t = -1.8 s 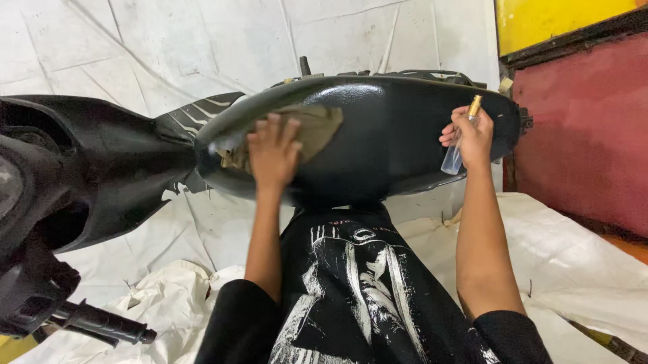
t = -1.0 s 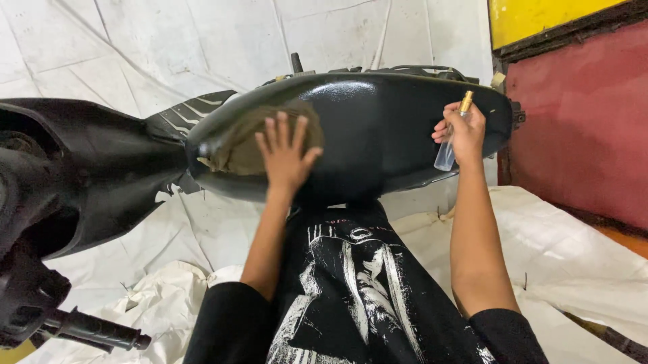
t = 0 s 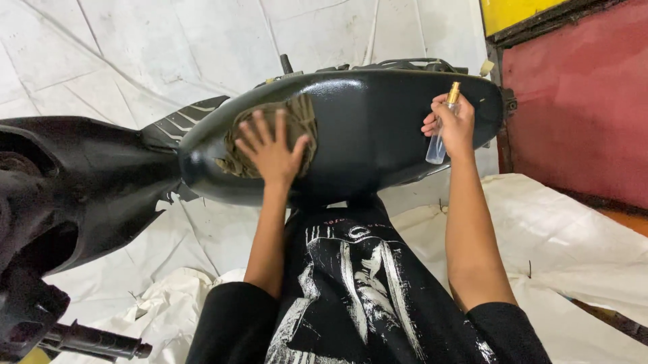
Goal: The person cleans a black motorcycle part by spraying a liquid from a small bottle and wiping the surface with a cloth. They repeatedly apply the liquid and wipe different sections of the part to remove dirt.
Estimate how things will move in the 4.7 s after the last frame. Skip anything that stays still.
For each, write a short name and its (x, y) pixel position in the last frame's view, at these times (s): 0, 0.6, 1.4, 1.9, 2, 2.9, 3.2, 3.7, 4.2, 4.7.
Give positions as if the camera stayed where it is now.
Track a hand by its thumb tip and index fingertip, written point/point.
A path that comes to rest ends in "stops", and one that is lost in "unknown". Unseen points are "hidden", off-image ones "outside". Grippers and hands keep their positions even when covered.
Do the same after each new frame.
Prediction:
olive brown cloth: (271, 138) (271, 133) (303, 146) (305, 146) (308, 148) (290, 143) (301, 146) (313, 152) (306, 147) (304, 146)
left hand: (306, 139)/(282, 112) (310, 141)/(298, 114) (340, 167)/(343, 139) (344, 172)/(343, 137) (330, 174)/(330, 141) (330, 153)/(326, 123) (317, 151)/(314, 123) (329, 167)/(338, 147) (342, 177)/(347, 152) (347, 179)/(348, 144)

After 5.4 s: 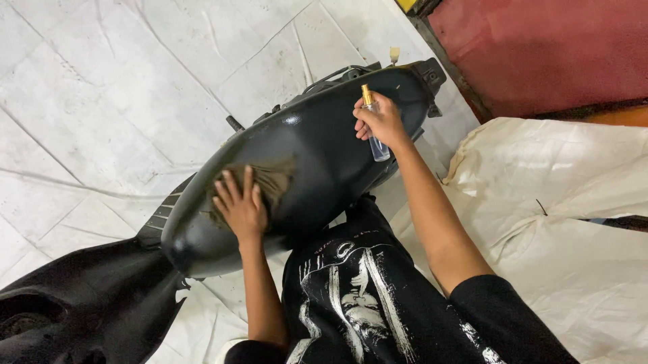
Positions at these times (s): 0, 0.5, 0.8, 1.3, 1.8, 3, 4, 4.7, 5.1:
olive brown cloth: (251, 192) (250, 195) (243, 197) (241, 199) (230, 200) (235, 201) (224, 207) (204, 226) (197, 239)
small clear spray bottle with gold nozzle: (374, 123) (374, 123) (374, 125) (374, 125) (374, 127) (370, 128) (358, 134) (354, 136) (352, 136)
left hand: (258, 188)/(249, 168) (265, 189)/(248, 170) (290, 199)/(273, 175) (288, 200)/(269, 175) (248, 192)/(227, 177) (263, 195)/(240, 179) (246, 194)/(219, 181) (236, 201)/(206, 196) (188, 223)/(171, 215)
right hand: (356, 113)/(356, 107) (357, 112)/(358, 107) (356, 114)/(357, 109) (357, 114)/(358, 109) (355, 116)/(356, 111) (351, 118)/(353, 112) (340, 122)/(341, 117) (336, 125)/(337, 120) (334, 124)/(336, 119)

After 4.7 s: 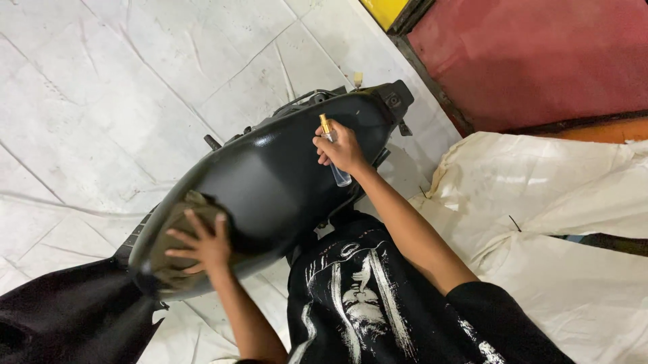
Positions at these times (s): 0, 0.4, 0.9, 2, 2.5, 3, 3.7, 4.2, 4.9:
olive brown cloth: (187, 241) (180, 254) (187, 246) (176, 256) (202, 248) (219, 247) (219, 240) (239, 244) (232, 243)
small clear spray bottle with gold nozzle: (334, 151) (332, 151) (333, 150) (336, 151) (339, 150) (340, 149) (337, 151) (307, 177) (359, 180)
left hand: (220, 215)/(189, 211) (171, 238)/(153, 230) (191, 238)/(164, 238) (167, 240)/(143, 245) (216, 245)/(197, 232) (260, 240)/(243, 220) (224, 233)/(200, 226) (247, 247)/(228, 237) (245, 232)/(229, 217)
right hand: (316, 140)/(318, 135) (315, 140)/(316, 135) (316, 141)/(317, 136) (319, 140)/(320, 135) (321, 140)/(322, 135) (322, 138)/(324, 133) (318, 139)/(325, 107) (295, 177)/(288, 163) (348, 180)/(351, 169)

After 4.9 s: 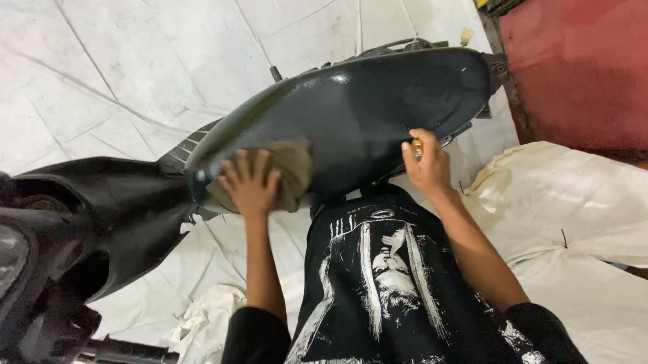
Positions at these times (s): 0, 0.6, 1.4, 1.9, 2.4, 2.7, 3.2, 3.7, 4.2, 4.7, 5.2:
olive brown cloth: (261, 178) (274, 175) (310, 140) (310, 132) (328, 124) (357, 113) (358, 109) (322, 126) (304, 137) (303, 143) (299, 149)
small clear spray bottle with gold nozzle: (417, 150) (436, 123) (486, 191) (490, 199) (500, 194) (490, 193) (484, 190) (467, 195) (453, 196) (438, 199) (427, 198)
left hand: (277, 172)/(267, 152) (291, 169)/(278, 148) (369, 153)/(372, 127) (376, 131)/(372, 102) (354, 110)/(342, 87) (411, 115)/(410, 88) (427, 105)/(431, 79) (382, 114)/(376, 87) (305, 138)/(286, 121) (312, 143)/(298, 123) (333, 150)/(322, 128)
right hand: (405, 146)/(413, 135) (435, 95)/(462, 75) (500, 165)/(514, 165) (497, 182)/(505, 185) (500, 180)/(510, 182) (482, 183)/(496, 179) (473, 189)/(483, 180) (457, 193)/(466, 184) (441, 196)/(450, 188) (424, 199)/(433, 190) (418, 203)/(418, 186)

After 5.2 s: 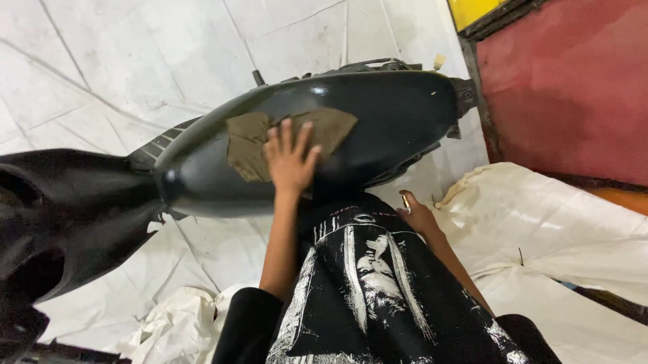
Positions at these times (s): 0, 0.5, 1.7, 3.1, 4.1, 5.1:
olive brown cloth: (286, 146) (262, 166) (254, 179) (246, 148) (305, 132) (295, 132)
small clear spray bottle with gold nozzle: (407, 205) (391, 153) (426, 115) (434, 116) (430, 121) (424, 120)
left hand: (320, 150)/(311, 127) (309, 173)/(300, 149) (310, 183)/(309, 162) (249, 138)/(230, 122) (322, 129)/(322, 106) (348, 147)/(348, 121)
right hand: (398, 210)/(399, 192) (379, 156)/(384, 136) (425, 84)/(442, 69) (439, 88)/(446, 81) (436, 92)/(443, 85) (427, 94)/(434, 86)

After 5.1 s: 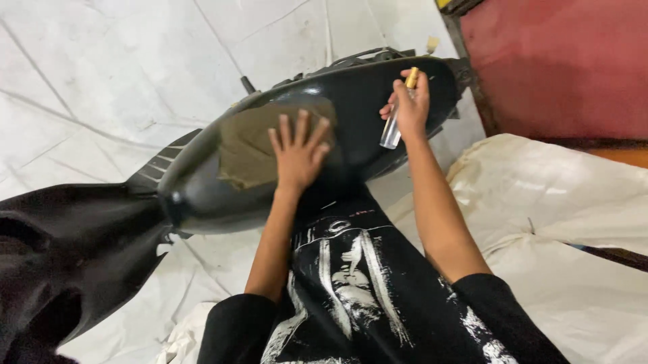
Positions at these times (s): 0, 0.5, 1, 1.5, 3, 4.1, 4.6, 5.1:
olive brown cloth: (273, 142) (262, 150) (260, 145) (251, 146) (269, 177) (248, 182) (236, 184) (237, 179)
small clear spray bottle with gold nozzle: (400, 109) (405, 110) (407, 112) (408, 113) (404, 111) (401, 113) (391, 127) (368, 145)
left hand: (329, 148)/(325, 122) (304, 146)/(303, 123) (270, 132)/(255, 114) (252, 137)/(232, 119) (327, 177)/(318, 151) (300, 169)/(289, 146) (269, 171)/(251, 153) (242, 170)/(219, 154)
right hand: (399, 82)/(404, 73) (403, 81)/(408, 75) (406, 85)/(411, 79) (406, 86)/(412, 80) (402, 86)/(406, 79) (398, 87)/(402, 82) (377, 117)/(394, 106) (349, 146)/(359, 132)

